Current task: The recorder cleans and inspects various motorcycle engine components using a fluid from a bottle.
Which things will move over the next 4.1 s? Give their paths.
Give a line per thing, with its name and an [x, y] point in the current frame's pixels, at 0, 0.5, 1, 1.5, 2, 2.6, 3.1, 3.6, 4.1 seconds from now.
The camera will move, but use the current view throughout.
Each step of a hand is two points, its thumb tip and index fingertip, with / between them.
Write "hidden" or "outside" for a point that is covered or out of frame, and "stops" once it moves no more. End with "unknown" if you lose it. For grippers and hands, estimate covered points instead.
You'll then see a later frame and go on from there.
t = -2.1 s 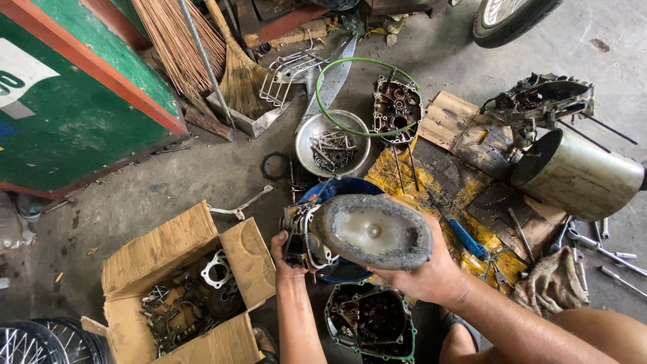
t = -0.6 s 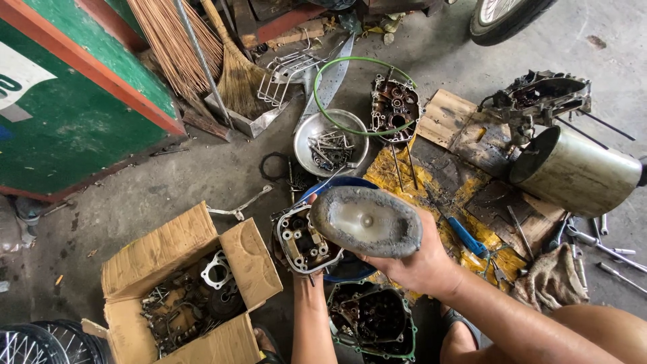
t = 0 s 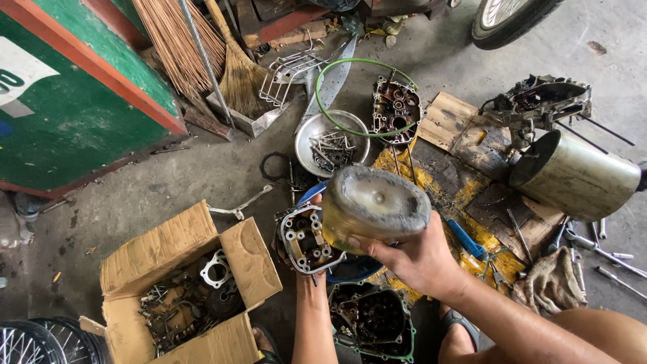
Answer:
plastic bottle of yellow fluid: [372, 209] [385, 195] [441, 177] [438, 245] [443, 280] [440, 275] stops
metal cylinder head: [308, 240] [310, 228] [318, 215] [323, 215] [331, 215] [332, 215] [337, 220] [357, 217] [357, 189]
left hand: [284, 219]/[308, 197] [283, 229]/[305, 201] [283, 221]/[319, 197] [297, 215]/[320, 193] [298, 216]/[335, 204] [301, 215]/[347, 204] [307, 220]/[344, 207] [321, 216]/[362, 215] [315, 206]/[340, 203]
right hand: [363, 246]/[366, 199] [362, 228]/[369, 193] [455, 161]/[450, 177] [433, 231]/[441, 235] [444, 277]/[452, 271] [433, 271]/[441, 259] [387, 218]/[401, 206] [355, 226]/[355, 184] [376, 178]/[385, 169]

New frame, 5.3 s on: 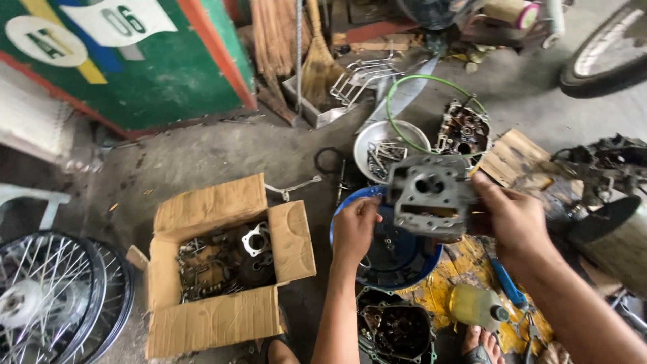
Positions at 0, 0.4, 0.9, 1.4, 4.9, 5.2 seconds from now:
metal cylinder head: [431, 197] [454, 169] [443, 164] [443, 183] [299, 159] [299, 159]
left hand: [372, 197]/[374, 211] [390, 223]/[379, 195] [365, 188]/[371, 137] [435, 230]/[448, 124] [368, 283]/[353, 232] [372, 279]/[356, 234]
right hand: [475, 179]/[465, 191] [508, 148]/[497, 156] [493, 140]/[490, 162] [452, 146]/[453, 167] [564, 312]/[561, 290] [557, 303]/[549, 272]

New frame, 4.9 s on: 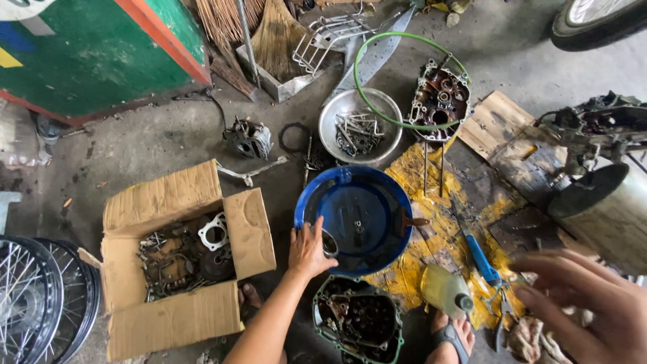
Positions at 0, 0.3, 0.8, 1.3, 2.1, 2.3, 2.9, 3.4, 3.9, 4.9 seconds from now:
plastic bottle of yellow fluid: [446, 290] [446, 290] [446, 290] [446, 290] [446, 290] [446, 290] [446, 290] [446, 290] [451, 289] [462, 285]
bunch of small valves and springs: hidden hidden hidden hidden [378, 237] [364, 229] [358, 219] [361, 219] [355, 211] [369, 215]
left hand: [336, 267]/[318, 216] [339, 263]/[322, 219] [341, 261]/[330, 218] [380, 251]/[384, 243] [380, 227]/[388, 228] [366, 219]/[374, 219] [366, 226]/[362, 219] [366, 224]/[364, 224] [363, 213]/[365, 217] [375, 215]/[371, 225]
right hand: [518, 297]/[519, 273] [488, 312]/[485, 278] [476, 304]/[477, 283] [478, 273]/[479, 253] [443, 270]/[457, 259] [444, 266]/[458, 257] [442, 267]/[457, 259] [440, 268]/[455, 261] [447, 283]/[461, 273] [455, 279]/[463, 283]

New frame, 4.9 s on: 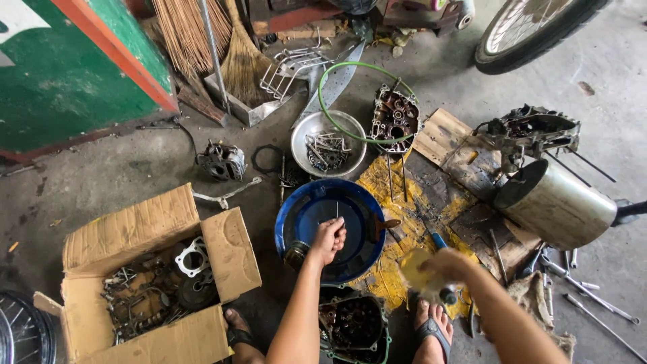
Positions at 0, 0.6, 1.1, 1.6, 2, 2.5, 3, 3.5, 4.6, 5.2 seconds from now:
plastic bottle of yellow fluid: [427, 275] [463, 167] [440, 172] [437, 179] [426, 187] [407, 192] [424, 186] [431, 181] [445, 180] [433, 182]
bunch of small valves and springs: [338, 220] [359, 214] [368, 210] [366, 224] [367, 227] [366, 232] [368, 228] [373, 228] [377, 223] [368, 225]
left hand: [343, 220]/[340, 229] [357, 210]/[366, 208] [366, 208]/[373, 206] [370, 210]/[369, 215] [364, 205]/[368, 212] [360, 202]/[372, 206] [363, 201]/[372, 204] [373, 206]/[384, 208] [388, 214]/[391, 230] [377, 216]/[383, 219]
right hand: [420, 270]/[428, 273] [448, 183]/[452, 176] [414, 198]/[432, 180] [408, 209]/[417, 190] [401, 218]/[405, 198] [392, 223]/[404, 201] [397, 221]/[400, 202] [405, 213]/[407, 199] [415, 211]/[421, 192] [407, 213]/[408, 196]

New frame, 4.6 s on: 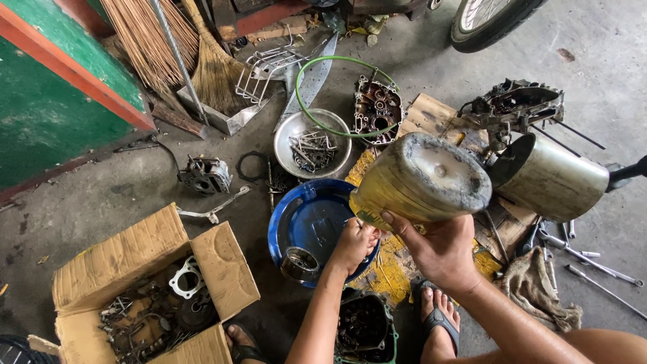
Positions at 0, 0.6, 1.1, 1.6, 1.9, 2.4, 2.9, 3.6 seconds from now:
plastic bottle of yellow fluid: [418, 183] [406, 186] [406, 187] [399, 192] [412, 186] [396, 190] [407, 183] [424, 239]
bunch of small valves and springs: [364, 227] [355, 230] [356, 245] [359, 242] [360, 241] [360, 241] [361, 235] [340, 239]
left hand: [374, 217]/[379, 233] [364, 219]/[369, 222] [343, 213]/[349, 219] [339, 207]/[343, 217] [349, 211]/[354, 226] [352, 210]/[372, 205] [366, 220]/[377, 231] [323, 209]/[327, 224]
right hand: [392, 218]/[397, 197] [384, 220]/[385, 202] [381, 224]/[388, 203] [383, 225]/[391, 200] [387, 219]/[389, 203] [378, 226]/[391, 200] [387, 213]/[399, 188] [434, 226]/[439, 237]

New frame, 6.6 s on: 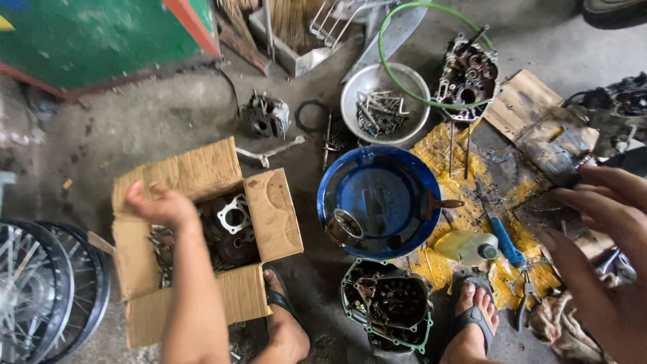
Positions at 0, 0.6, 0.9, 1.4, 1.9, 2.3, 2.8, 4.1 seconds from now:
plastic bottle of yellow fluid: [465, 247] [465, 247] [465, 247] [465, 247] [465, 247] [465, 247] [465, 247] [464, 275]
round metal flywheel rotor: [344, 227] [340, 224] [338, 223] [335, 220] [373, 210] [366, 222] [372, 228] [374, 219]
left hand: [153, 189]/[140, 186] [378, 227]/[368, 206] [373, 237]/[353, 204] [370, 240]/[347, 207] [388, 212]/[369, 191] [381, 238]/[363, 203] [383, 245]/[369, 210] [343, 209]/[373, 190]
right hand: [544, 232]/[576, 203] [643, 277]/outside [635, 285]/outside [572, 263]/[592, 231] [566, 262]/[580, 228] [586, 268]/[601, 234] [590, 267]/[604, 233] [453, 269]/[465, 274]

